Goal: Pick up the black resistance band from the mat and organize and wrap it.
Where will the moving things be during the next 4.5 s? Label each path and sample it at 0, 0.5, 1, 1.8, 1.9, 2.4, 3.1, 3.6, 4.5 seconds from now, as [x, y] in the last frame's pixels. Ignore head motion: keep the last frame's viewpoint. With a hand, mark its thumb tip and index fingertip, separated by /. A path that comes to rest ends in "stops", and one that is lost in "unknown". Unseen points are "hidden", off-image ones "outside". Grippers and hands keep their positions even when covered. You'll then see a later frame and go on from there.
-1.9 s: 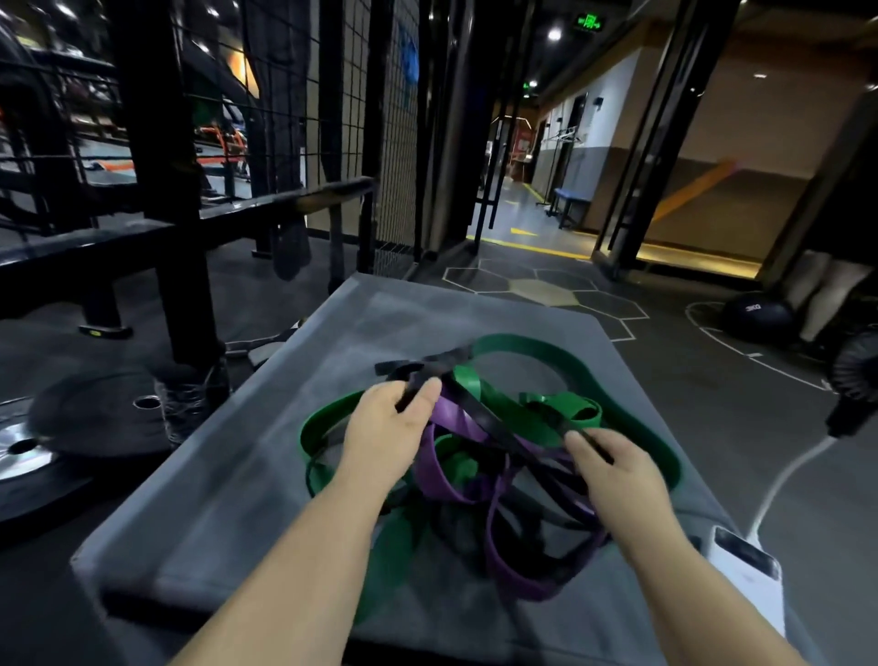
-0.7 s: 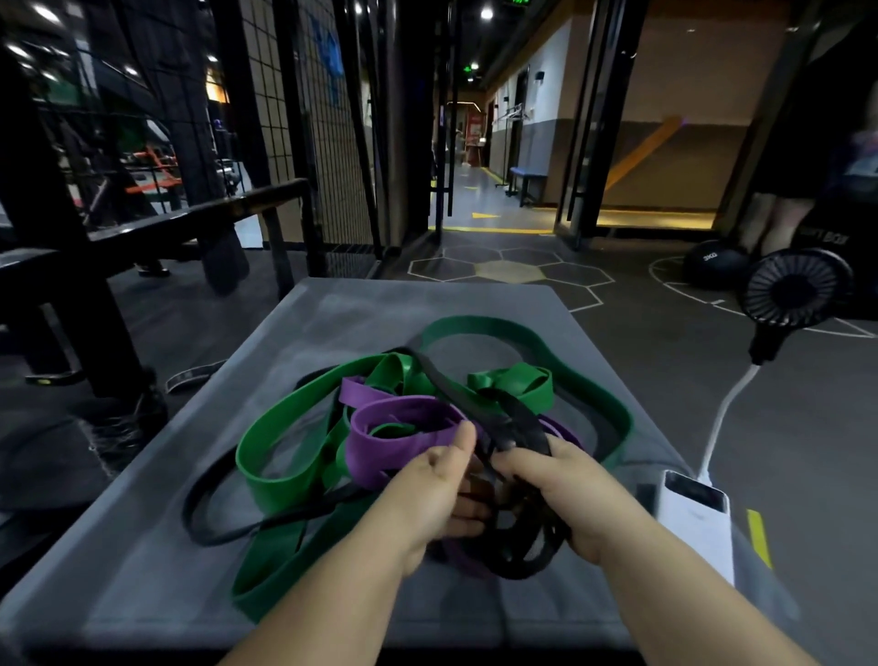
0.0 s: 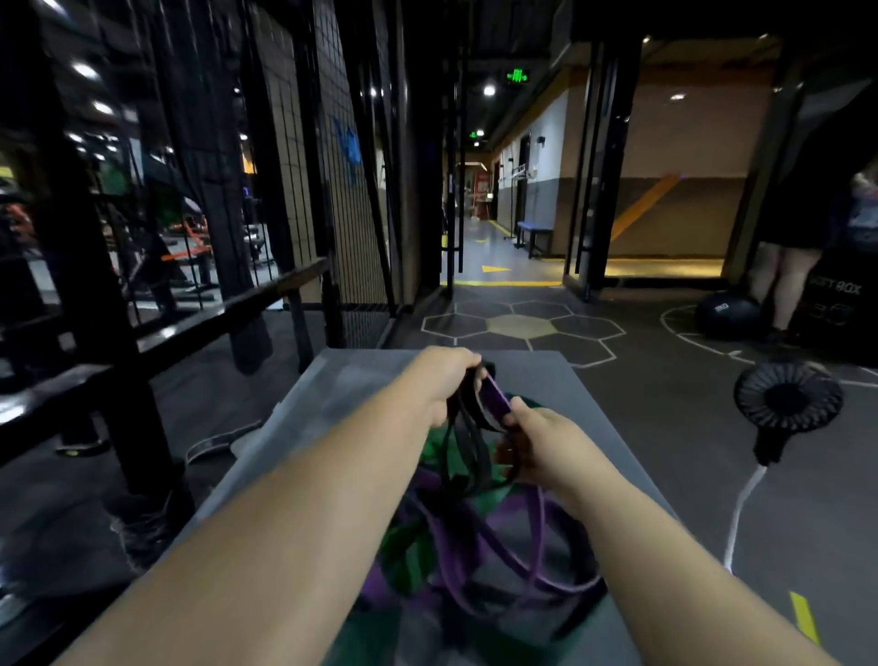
black resistance band: [468, 426] [419, 211] [401, 284] [410, 251] [388, 252] [340, 305] [438, 348] [408, 358] [340, 260]
purple resistance band: [494, 529] [469, 323] [505, 340] [455, 455] [455, 455] [455, 455] [455, 455] [441, 506] [452, 476]
bright green resistance band: [425, 522] [409, 350] [401, 422] [401, 422] [401, 422] [401, 422] [401, 422] [401, 422] [424, 337]
left hand: [478, 359]/[484, 374] [445, 125]/[452, 133] [460, 217]/[438, 225] [437, 174]/[433, 170] [427, 167]/[417, 168] [379, 238]/[371, 241] [457, 311]/[457, 333] [407, 304]/[407, 305] [348, 163]/[324, 187]
right hand: [500, 384]/[496, 428] [496, 238]/[495, 261] [454, 280]/[447, 264] [463, 300]/[463, 315] [455, 328]/[454, 350] [507, 214]/[498, 246] [451, 148]/[444, 182] [412, 400]/[448, 442] [508, 307]/[499, 307]

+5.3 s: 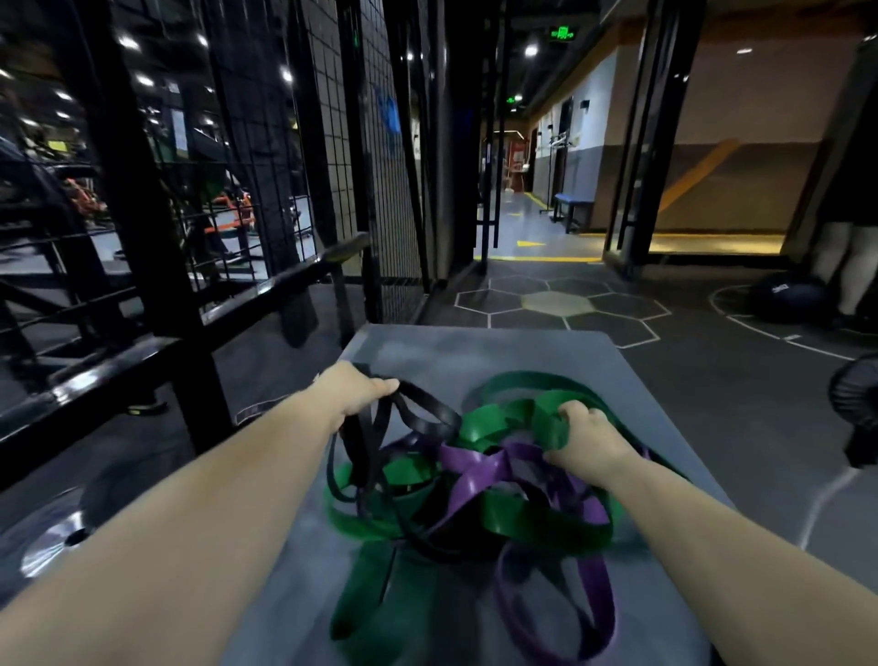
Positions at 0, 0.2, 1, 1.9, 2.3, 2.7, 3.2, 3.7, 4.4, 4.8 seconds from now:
black resistance band: [373, 439] [358, 454] [369, 514] [331, 352] [334, 370] [363, 444] [364, 485] [362, 481] [357, 413] [362, 374]
purple resistance band: [514, 501] [514, 501] [455, 514] [513, 320] [533, 437] [492, 513] [492, 513] [493, 481] [530, 536] [530, 536]
bright green resistance band: [514, 467] [499, 466] [492, 484] [517, 347] [528, 418] [498, 449] [535, 452] [496, 429] [559, 491] [559, 491]
wide dark green resistance band: [391, 577] [391, 577] [391, 577] [415, 424] [426, 478] [424, 538] stops
left hand: [404, 381]/[380, 392] [384, 396]/[331, 392] [397, 472]/[359, 463] [359, 324]/[358, 336] [352, 337]/[355, 348] [388, 403]/[383, 422] [379, 431]/[368, 450] [365, 424]/[344, 442] [369, 346]/[358, 356] [402, 310]/[393, 320]
right hand: [544, 457]/[563, 414] [499, 473]/[503, 410] [432, 517]/[449, 466] [509, 271]/[521, 248] [525, 378]/[551, 367] [522, 503]/[520, 417] [445, 534]/[477, 470] [474, 485]/[475, 451] [443, 443]/[451, 398] [472, 315]/[459, 320]

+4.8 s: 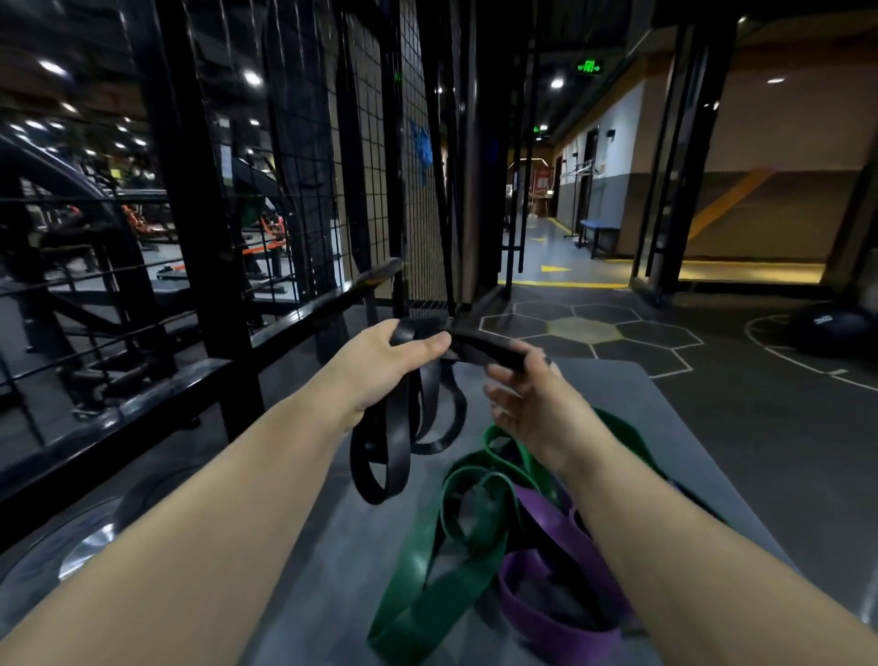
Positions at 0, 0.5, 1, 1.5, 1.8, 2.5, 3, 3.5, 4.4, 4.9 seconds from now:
black resistance band: [409, 398] [493, 558] outside outside [620, 638] outside outside [708, 651] outside outside
left hand: [452, 336]/[440, 346] [591, 470]/[561, 448] outside outside outside outside outside outside [590, 625]/[581, 611] outside/[601, 661]
right hand: [521, 342]/[504, 347] [603, 387]/[580, 375] outside outside outside/[730, 658] [790, 534]/[745, 518] [588, 629]/[572, 628] [675, 570]/[673, 585] outside [642, 656]/outside

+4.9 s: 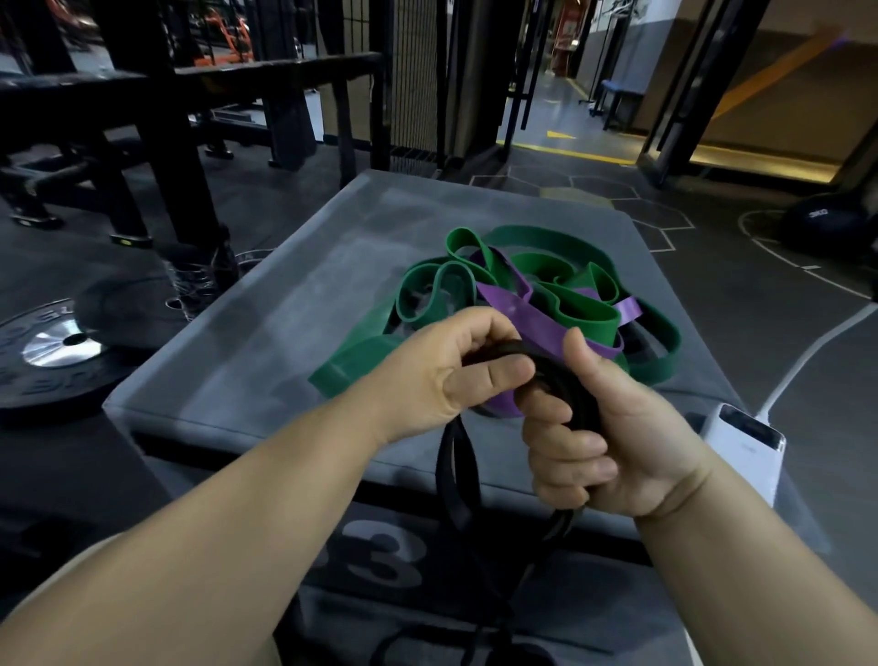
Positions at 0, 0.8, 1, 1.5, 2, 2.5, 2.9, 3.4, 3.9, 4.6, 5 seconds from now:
black resistance band: [542, 371] [522, 376] [531, 346] [551, 348] [605, 364] [621, 380] [623, 374] [589, 394] [577, 401] [586, 377] [549, 395]
left hand: [550, 373]/[526, 361] [453, 255]/[452, 293] [496, 310]/[496, 350] [518, 335]/[542, 380] [549, 481]/[526, 427] [522, 451]/[537, 452] [537, 418]/[543, 422] [544, 455]/[575, 435] [538, 456]/[552, 412] [550, 383]/[527, 351] [528, 365]/[520, 330]
right hand: [566, 329]/[558, 414] [534, 386]/[554, 431] [589, 304]/[585, 365] [600, 311]/[583, 386] [713, 231]/[685, 281] [740, 246]/[730, 250] [687, 260]/[691, 227] [583, 321]/[621, 248] [567, 332]/[552, 342] [617, 309]/[561, 356] [557, 375]/[519, 421]

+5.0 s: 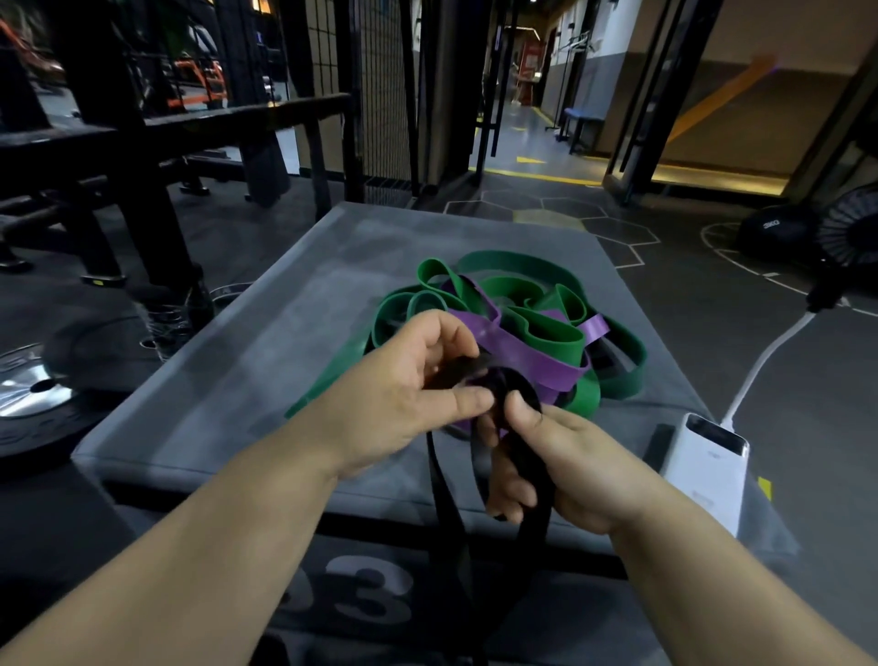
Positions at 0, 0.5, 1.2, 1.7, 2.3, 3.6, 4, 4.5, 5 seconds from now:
black resistance band: [510, 419] [491, 436] [525, 404] [515, 408] [572, 400] [568, 397] [537, 382] [581, 390] [539, 408]
left hand: [490, 392]/[480, 358] [447, 372]/[463, 379] [510, 410]/[508, 405] [461, 408]/[486, 397] [528, 519]/[514, 453] [525, 445]/[527, 426] [497, 444]/[497, 392] [500, 473]/[485, 436] [476, 346]/[476, 378]
right hand: [512, 401]/[487, 445] [547, 386]/[508, 499] [552, 344]/[565, 434] [548, 380]/[535, 451] [621, 301]/[588, 292] [541, 353]/[597, 288] [493, 379]/[499, 363] [600, 322]/[593, 318] [526, 452]/[496, 399]

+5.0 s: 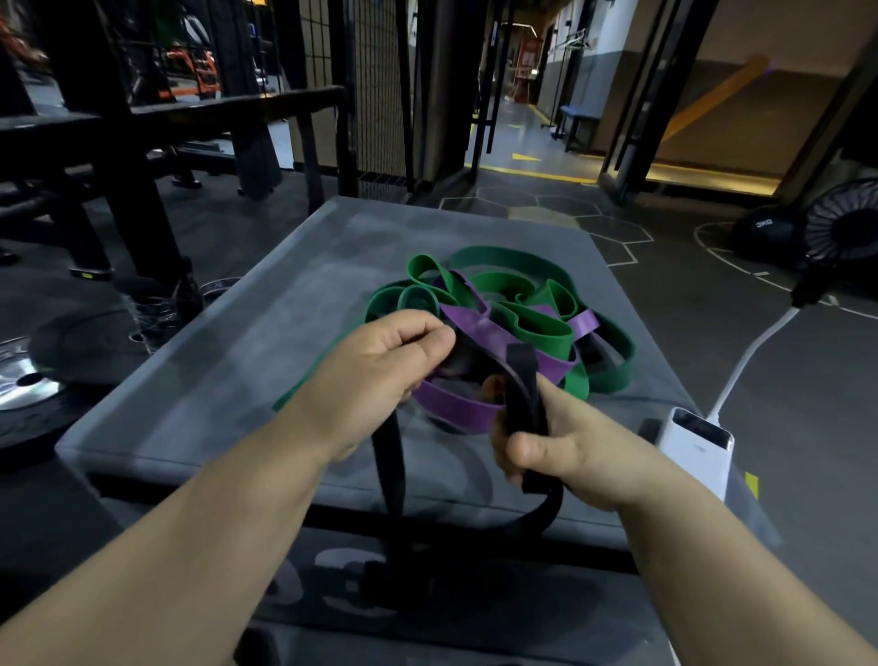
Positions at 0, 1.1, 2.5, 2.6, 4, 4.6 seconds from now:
black resistance band: [521, 398] [500, 406] [555, 370] [580, 361] [586, 381] [577, 354]
left hand: [458, 336]/[459, 368] [471, 344]/[502, 357] [539, 478]/[525, 440] [504, 481]/[505, 462] [517, 453]/[524, 417] [516, 411]/[488, 407]
right hand: [507, 441]/[480, 390] [546, 341]/[529, 422] [614, 297]/[558, 251] [642, 273]/[593, 232] [659, 281]/[624, 259] [534, 346]/[552, 285]

